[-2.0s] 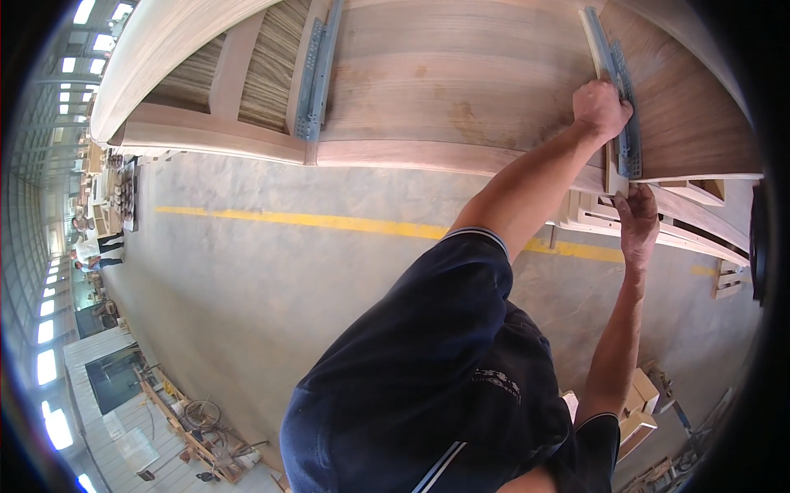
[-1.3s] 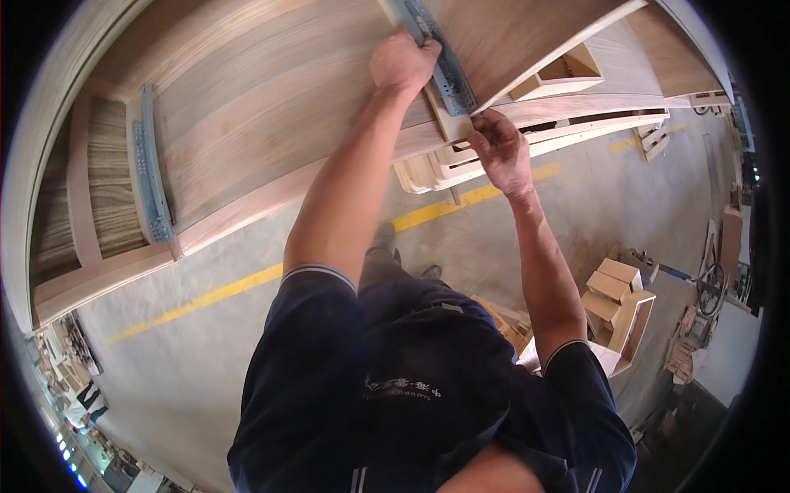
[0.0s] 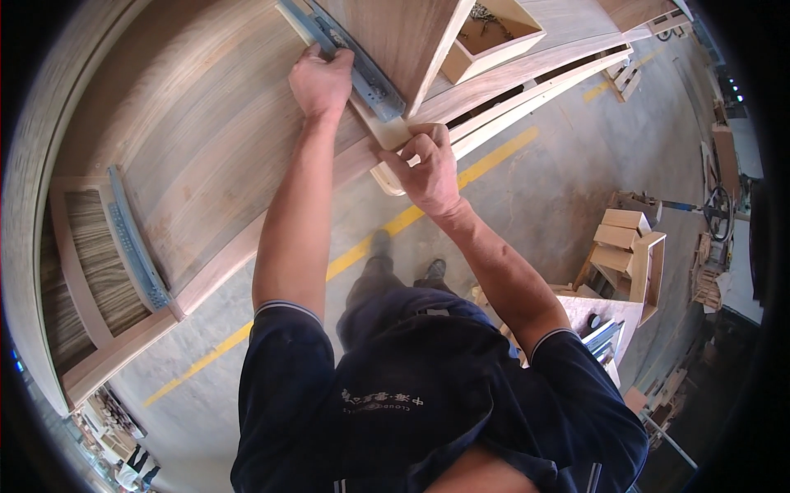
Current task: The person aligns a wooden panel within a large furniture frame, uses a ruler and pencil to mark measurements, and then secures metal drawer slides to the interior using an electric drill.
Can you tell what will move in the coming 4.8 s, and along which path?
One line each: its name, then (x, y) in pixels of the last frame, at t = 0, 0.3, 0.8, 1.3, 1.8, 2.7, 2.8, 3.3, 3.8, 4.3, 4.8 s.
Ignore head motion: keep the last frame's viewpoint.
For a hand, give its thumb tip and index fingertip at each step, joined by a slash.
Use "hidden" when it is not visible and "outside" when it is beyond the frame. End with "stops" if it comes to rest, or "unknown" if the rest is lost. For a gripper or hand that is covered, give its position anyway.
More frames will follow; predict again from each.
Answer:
teal cordless drill: hidden hidden hidden hidden (566, 363) (541, 354) (549, 355) (580, 295) (617, 272) (622, 271) (639, 238)
metal drawer slide: (360, 67) (365, 70) (365, 68) (354, 65) (341, 70) stops
left hand: (342, 48)/(332, 56) (343, 48)/(334, 55) (347, 49)/(329, 48) (337, 47)/(324, 50) (450, 237)/(451, 224) (551, 280)/(551, 272) (538, 227)/(538, 219) (458, 5)/(448, 6) outside/(424, 4) (426, 11)/(425, 7) (540, 62)/(544, 56)
right hand: (387, 157)/(409, 155) (388, 157)/(411, 155) (388, 155)/(412, 156) (402, 176)/(418, 171) (513, 306)/(514, 303) (530, 360)/(544, 351) (537, 358)/(549, 349) (549, 305)/(554, 295) (576, 285)/(580, 263) (583, 280)/(588, 260) (600, 253)/(600, 237)

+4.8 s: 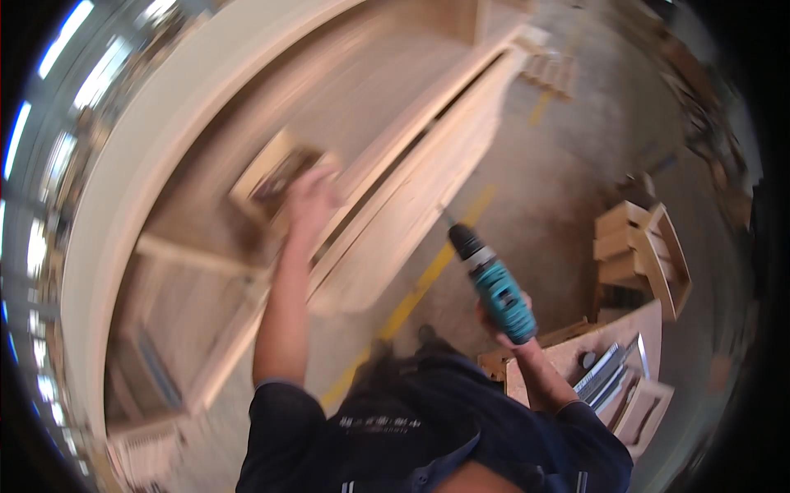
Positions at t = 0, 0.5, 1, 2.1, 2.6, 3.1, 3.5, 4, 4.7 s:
teal cordless drill: (496, 287) (378, 327) (378, 351) (412, 308) (396, 308) (327, 356) (198, 411) (172, 412) (178, 348)
small screw: hidden (288, 266) (334, 273) (366, 231) (287, 245) (249, 281) (207, 303) (171, 323) (213, 288)
left hand: (322, 184)/(328, 172) (262, 257)/(265, 251) (272, 186)/(272, 185) (295, 160)/(297, 154) (266, 230)/(270, 223) (233, 274)/(235, 261) (293, 437)/(244, 370) (209, 403)/(206, 375) (205, 341)/(211, 322)
right hand: (477, 318)/(477, 299) (388, 333)/(387, 324) (389, 358)/(389, 344) (412, 320)/(414, 312) (397, 321)/(393, 297) (345, 350)/(341, 330) (246, 409)/(231, 374) (237, 394)/(208, 363) (240, 280)/(246, 256)

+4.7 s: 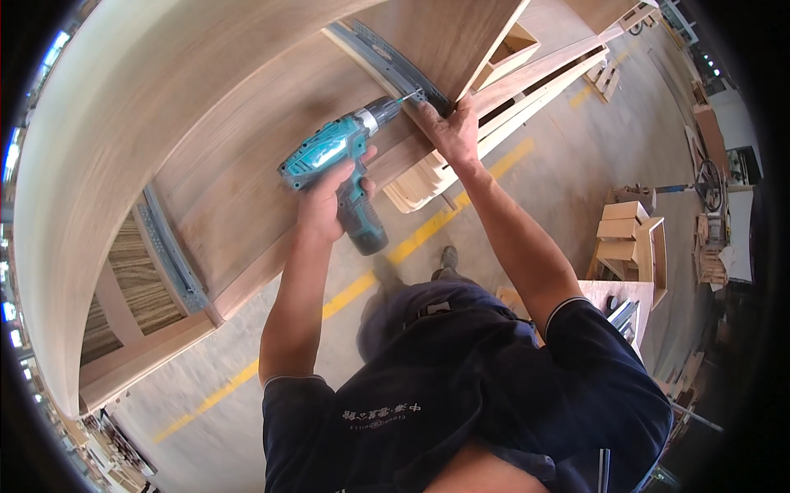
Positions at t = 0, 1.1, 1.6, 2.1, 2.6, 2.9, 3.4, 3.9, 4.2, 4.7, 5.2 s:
teal cordless drill: (336, 150) (346, 138) (347, 137) (347, 136) (351, 138) (352, 138) (358, 136) (324, 164) (332, 182) (362, 179) (323, 194)
small screw: (415, 92) (424, 93) (426, 93) (427, 92) (428, 92) (429, 92) (433, 92) hidden hidden hidden hidden
left hand: (350, 163)/(355, 143) (359, 147)/(368, 136) (361, 146)/(370, 135) (362, 144)/(370, 133) (363, 147)/(370, 147) (362, 147)/(369, 149) (367, 146)/(378, 147) (325, 178)/(337, 166) (343, 197)/(343, 183) (376, 194)/(375, 178) (337, 207)/(344, 190)
right hand: (423, 105)/(440, 85) (438, 99)/(441, 96) (438, 100)/(440, 95) (437, 99)/(440, 94) (437, 100)/(442, 96) (437, 103)/(442, 93) (437, 102)/(442, 99) (507, 44)/(503, 39) (472, 48)/(475, 46) (489, 44)/(486, 40) (415, 99)/(410, 108)

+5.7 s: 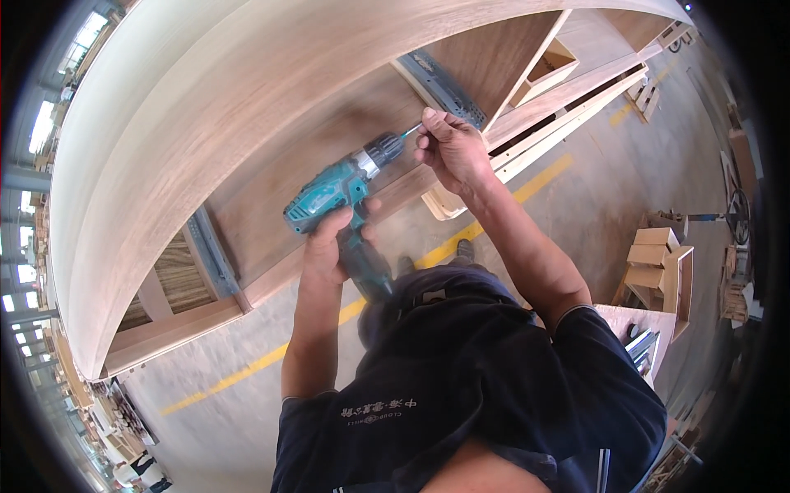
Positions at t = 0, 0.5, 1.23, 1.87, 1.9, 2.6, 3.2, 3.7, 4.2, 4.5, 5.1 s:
teal cordless drill: (334, 192) (329, 166) (358, 134) (379, 149) (380, 149) hidden hidden (383, 156) (384, 155) (387, 149) (391, 141)
small screw: (420, 124) (409, 100) hidden hidden hidden hidden hidden hidden hidden hidden hidden
left hand: (347, 209)/(357, 192) (341, 177)/(353, 163) (344, 90)/(356, 88) (350, 84)/(364, 82) (350, 85)/(365, 83) unknown
right hand: (428, 109)/(425, 123) (416, 87)/(408, 96) (416, 87)/(412, 74) (419, 88)/(414, 78) (420, 88)/(414, 78) (418, 87)/(414, 78) (415, 87)/(405, 78) (418, 89)/(417, 85) (415, 89)/(414, 85) (417, 92)/(415, 85) (405, 203)/(417, 127)

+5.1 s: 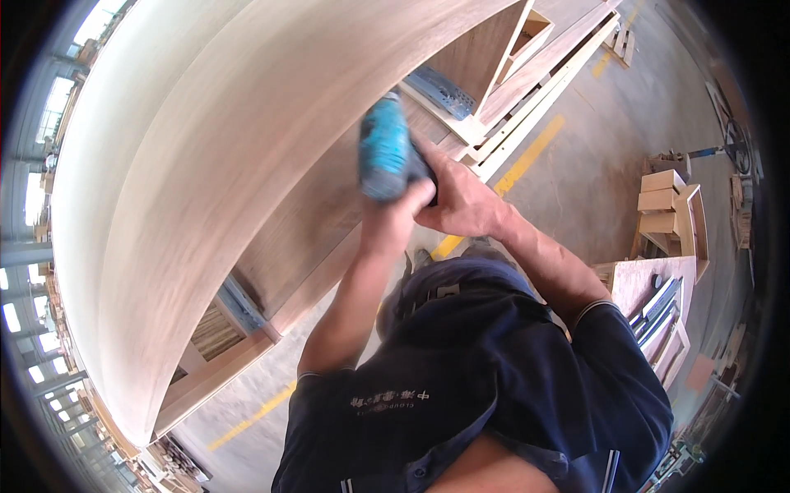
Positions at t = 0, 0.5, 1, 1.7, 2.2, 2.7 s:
teal cordless drill: (386, 148) (547, 235) (558, 242) (629, 287) (624, 302) (648, 304)
pale wooden spacer strip: (444, 118) (413, 95) (382, 98) (479, 205) (626, 221) (665, 338)
left hand: (423, 183)/(408, 142) (476, 131)/(431, 97) (436, 144)/(384, 121) (476, 291)/(468, 259) (560, 282)/(588, 254) (626, 319)/(640, 320)
right hand: (413, 205)/(409, 128) (517, 262)/(528, 232) (543, 266)/(552, 229) (626, 296)/(636, 282) (615, 315)/(626, 304) (638, 343)/(637, 336)

